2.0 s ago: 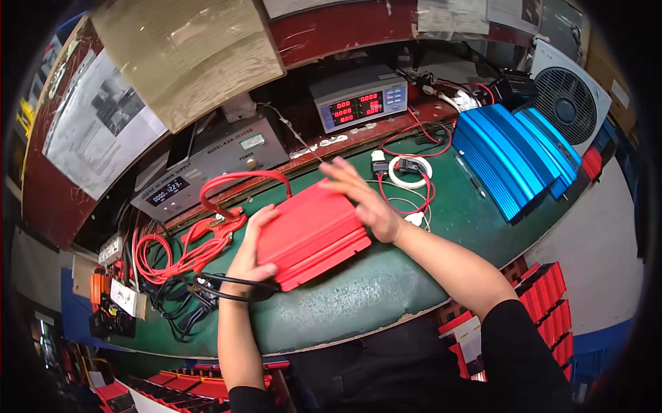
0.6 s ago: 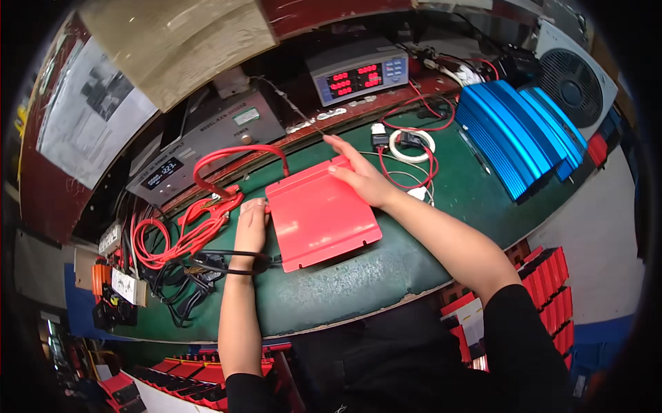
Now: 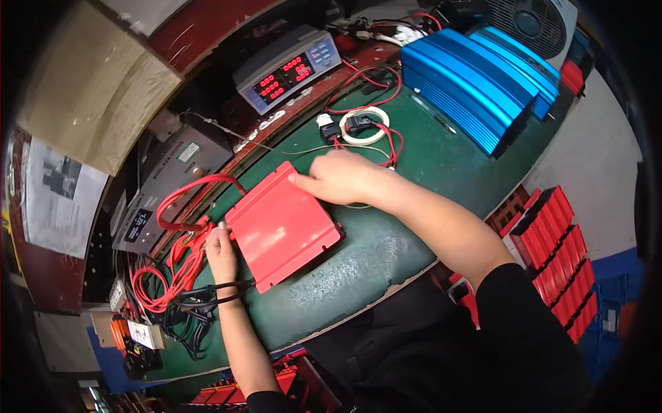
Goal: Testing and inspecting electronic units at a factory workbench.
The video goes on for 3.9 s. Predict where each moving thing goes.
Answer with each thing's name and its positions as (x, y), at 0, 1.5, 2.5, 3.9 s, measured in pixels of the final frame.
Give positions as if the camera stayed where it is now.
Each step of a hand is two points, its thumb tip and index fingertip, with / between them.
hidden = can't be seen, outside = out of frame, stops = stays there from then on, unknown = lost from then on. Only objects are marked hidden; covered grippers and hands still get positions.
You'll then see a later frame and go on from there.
red inverter unit: (281, 225) (279, 194) stops
black test lead cable: (219, 293) (232, 283) stops
left hand: (222, 228)/(231, 235) (255, 230)/(257, 236) (255, 231)/(261, 244) (258, 235)/(260, 246)
right hand: (296, 180)/(332, 191) (309, 223)/(277, 191) (311, 221)/(279, 190) unknown

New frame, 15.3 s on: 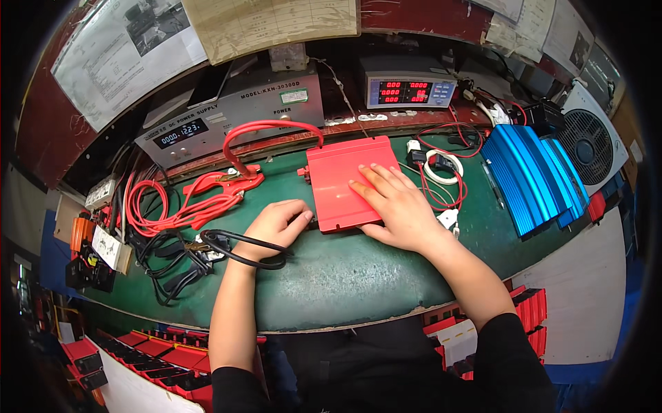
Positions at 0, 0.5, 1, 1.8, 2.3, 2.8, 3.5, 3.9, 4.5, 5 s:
black test lead cable: (246, 249) (247, 249) (245, 249) (247, 248) (248, 249) (251, 248) (266, 234) (262, 238) (239, 246) (244, 255)
left hand: (309, 219)/(302, 220) (312, 221)/(306, 225) (310, 222)/(307, 225) (314, 229)/(313, 229) (316, 229)/(313, 234) (318, 233)/(314, 237) (312, 205)/(310, 202) (311, 206)/(308, 201) (288, 203)/(289, 202) (281, 299)/(274, 284)

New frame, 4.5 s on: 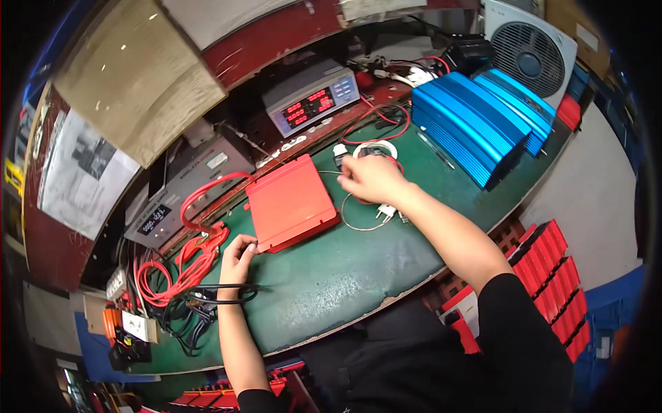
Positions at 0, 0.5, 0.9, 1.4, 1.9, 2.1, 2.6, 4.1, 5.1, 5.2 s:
white power plug with red wires: (387, 212) (387, 212) (387, 212) (387, 212) (375, 210) (370, 210) (359, 209) (351, 185) (349, 190) (348, 190)
left hand: (254, 245)/(256, 244) (264, 326)/(256, 315) (335, 242)/(331, 212) (338, 241)/(332, 211) (333, 233)/(326, 198) (327, 220)/(310, 185) (330, 235)/(319, 204) (332, 227)/(313, 197) (344, 221)/(322, 199) (343, 220)/(324, 201)
right hand: (342, 181)/(350, 175) (354, 186)/(370, 192) (353, 191)/(369, 199) (351, 200)/(353, 193) (354, 212)/(354, 199) (362, 224)/(358, 215) (360, 216)/(348, 205) (349, 193)/(357, 178) unknown

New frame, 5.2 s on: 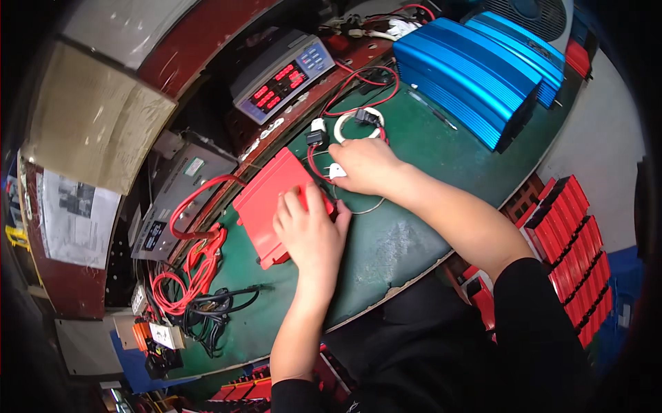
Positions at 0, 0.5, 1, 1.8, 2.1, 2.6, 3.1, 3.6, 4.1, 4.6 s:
red inverter unit: (279, 206) (276, 215) (277, 235) (342, 396) (295, 411) outside outside outside outside outside
left hand: (337, 204)/(311, 186) (336, 217)/(314, 198) (323, 247)/(297, 252) outside outside outside outside outside outside outside
right hand: (339, 178)/(341, 157) (345, 175)/(351, 154) (346, 162)/(354, 145) (356, 347)/(352, 351) (320, 402)/(296, 386) (321, 349)/(292, 332) (343, 279)/(329, 273) (357, 270)/(347, 267) (373, 271)/(367, 252) (361, 278)/(351, 269)

